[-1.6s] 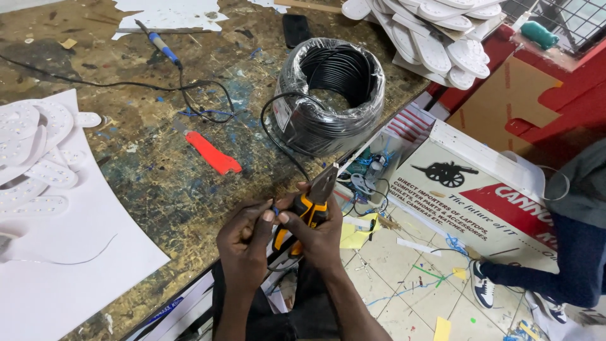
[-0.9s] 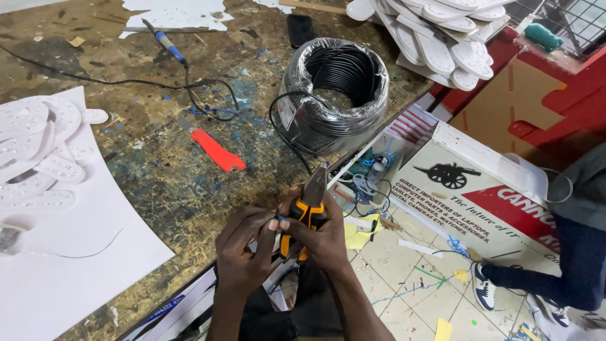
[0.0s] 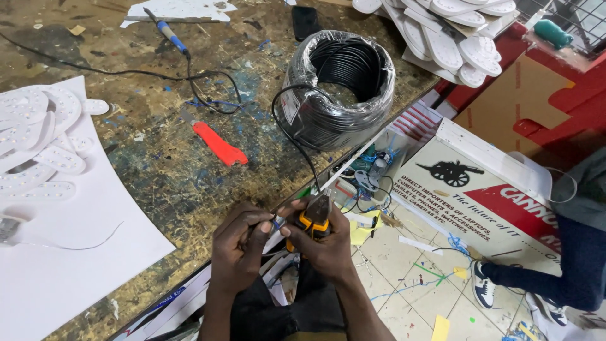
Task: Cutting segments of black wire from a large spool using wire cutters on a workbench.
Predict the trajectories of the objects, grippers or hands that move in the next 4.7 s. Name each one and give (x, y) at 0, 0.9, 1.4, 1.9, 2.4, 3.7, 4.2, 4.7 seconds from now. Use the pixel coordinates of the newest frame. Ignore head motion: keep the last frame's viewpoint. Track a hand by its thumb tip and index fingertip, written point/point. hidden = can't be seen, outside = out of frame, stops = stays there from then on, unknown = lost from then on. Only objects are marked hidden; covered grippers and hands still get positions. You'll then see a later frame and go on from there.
orange and black wire cutters: (313, 222) (316, 228) (324, 242) (329, 242) (332, 238) (313, 246) (318, 249) (302, 245)
black wire from the spool: (312, 170) (315, 175) (318, 183) (321, 188) (323, 189) (320, 185) (324, 187) (324, 192)
left hand: (267, 225)/(275, 220) (273, 217)/(286, 230) (280, 226)/(286, 242) (286, 234)/(292, 249) (297, 243)/(299, 249) (279, 248)/(281, 242) (283, 244)/(292, 242) (248, 210)/(256, 212)
right hand: (283, 228)/(294, 208) (287, 231)/(297, 212) (294, 241)/(305, 227) (303, 247)/(313, 233) (304, 249)/(311, 233) (290, 249)/(301, 234) (295, 250)/(304, 236) (294, 239)/(298, 205)

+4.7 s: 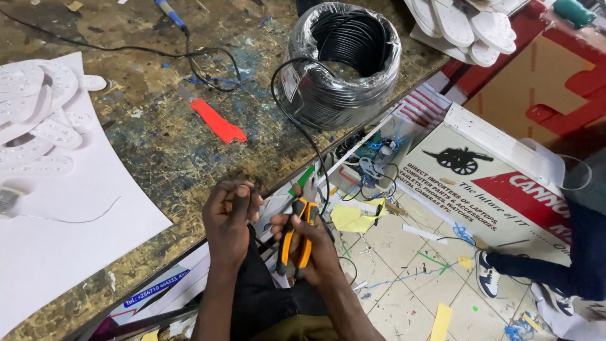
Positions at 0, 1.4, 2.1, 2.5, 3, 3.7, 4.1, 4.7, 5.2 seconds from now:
orange and black wire cutters: (301, 225) (283, 226) (285, 160) (284, 211) (276, 224) (307, 196) (301, 199) (295, 205) (285, 224)
black wire from the spool: (324, 170) (327, 171) (322, 163) (326, 144) (302, 180) (299, 157) (299, 149) (326, 166) (324, 170)
left hand: (246, 188)/(254, 190) (261, 189)/(279, 190) (258, 102)/(277, 102) (181, 70)/(177, 57) (208, 152)/(228, 157) (258, 196)/(275, 189) (255, 196)/(266, 187) (246, 187)/(257, 191) (252, 192)/(259, 195)
right hand: (293, 218)/(298, 186) (272, 238)/(269, 214) (284, 184)/(287, 154) (280, 224)/(278, 207) (265, 239)/(262, 212) (282, 198)/(293, 174) (277, 203)/(288, 177) (277, 210)/(286, 186) (273, 240)/(282, 209)

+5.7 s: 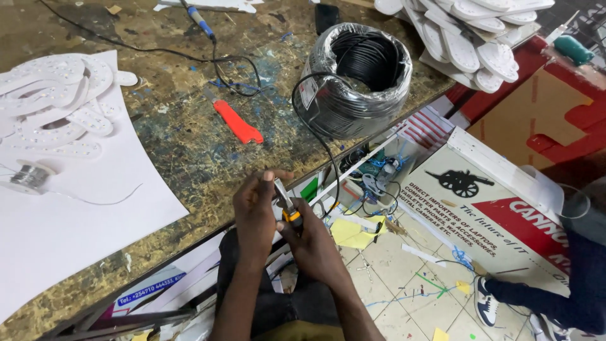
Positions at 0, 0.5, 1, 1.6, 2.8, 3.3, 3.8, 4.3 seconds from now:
orange and black wire cutters: (290, 213) (305, 174) (295, 277) (286, 242) (230, 177) stops
black wire from the spool: (336, 172) (351, 168) (287, 178) (340, 171) (319, 160) (327, 165) (326, 154) (318, 152)
left hand: (269, 174)/(287, 180) (277, 96)/(294, 102) (129, 36)/(130, 40) (257, 190)/(272, 187) (216, 183)/(213, 180) (265, 189)/(270, 176) (334, 203)/(347, 212) (337, 197)/(343, 201)
right hand: (278, 224)/(283, 211) (294, 196)/(300, 170) (288, 293)/(287, 260) (278, 258)/(278, 216) (231, 195)/(227, 184) (291, 177)/(277, 189) (347, 186)/(335, 179) (366, 197)/(359, 183)

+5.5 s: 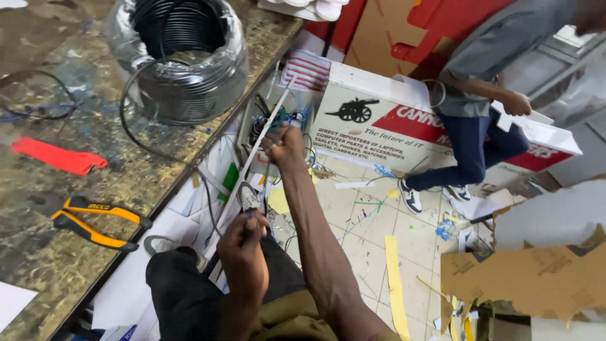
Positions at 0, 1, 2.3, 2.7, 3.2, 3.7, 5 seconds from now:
black wire from the spool: (205, 189) (153, 194) (165, 183) (166, 165) (172, 172) (188, 188) (241, 149)
left hand: (254, 217)/(265, 234) (197, 225)/(217, 201) (189, 242)/(195, 228) (205, 219)/(217, 214) (232, 204)/(250, 208) (281, 244)/(290, 258) (262, 238)/(264, 238)
right hand: (277, 127)/(286, 127) (233, 251)/(226, 250) (214, 217)/(213, 209) (239, 199)/(236, 187) (259, 161)/(248, 155) (303, 153)/(301, 155) (250, 189)/(226, 186)

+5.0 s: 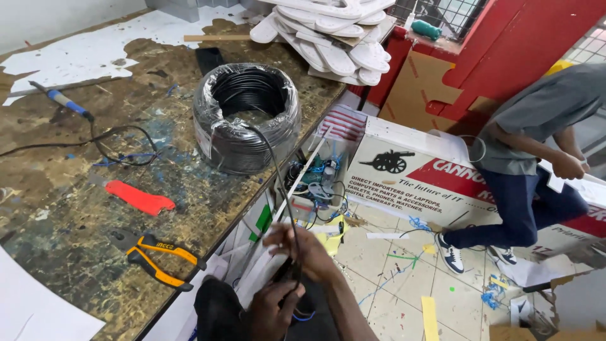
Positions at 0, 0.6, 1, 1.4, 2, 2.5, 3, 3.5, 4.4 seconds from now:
black wire from the spool: (286, 197) (283, 197) (269, 188) (282, 183) (266, 190) (281, 183) (277, 181) (265, 197) (271, 198)
left hand: (298, 286)/(300, 287) (289, 259)/(290, 265) (260, 238)/(270, 230) (295, 268)/(294, 272) (293, 267)/(295, 274) (279, 213)/(289, 215) (257, 227)/(273, 230) (253, 239)/(279, 242) (277, 239)/(284, 239)
right hand: (293, 237)/(270, 232) (298, 244)/(285, 230) (271, 261)/(271, 269) (288, 209)/(276, 198) (298, 216)/(283, 205) (286, 267)/(280, 259) (281, 200)/(268, 199) (284, 283)/(266, 284) (292, 219)/(279, 211)

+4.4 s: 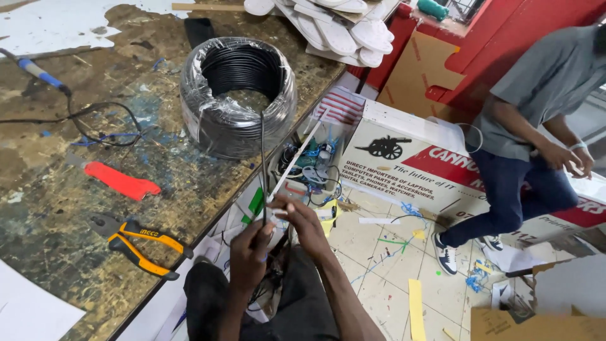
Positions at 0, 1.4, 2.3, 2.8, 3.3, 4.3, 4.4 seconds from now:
black wire from the spool: (264, 185) (252, 209) (255, 211) (256, 205) (253, 192) (253, 175) (254, 167)
left hand: (269, 227)/(276, 226) (276, 258)/(283, 258) (284, 243)/(292, 239) (292, 261)/(298, 248) (288, 240)/(294, 251) (254, 203)/(267, 206) (249, 189)/(264, 187)
right hand: (285, 207)/(271, 198) (296, 225)/(287, 227) (310, 246)/(302, 260) (311, 223)/(305, 218) (306, 224)/(305, 222) (281, 281)/(269, 255) (291, 285)/(270, 251)

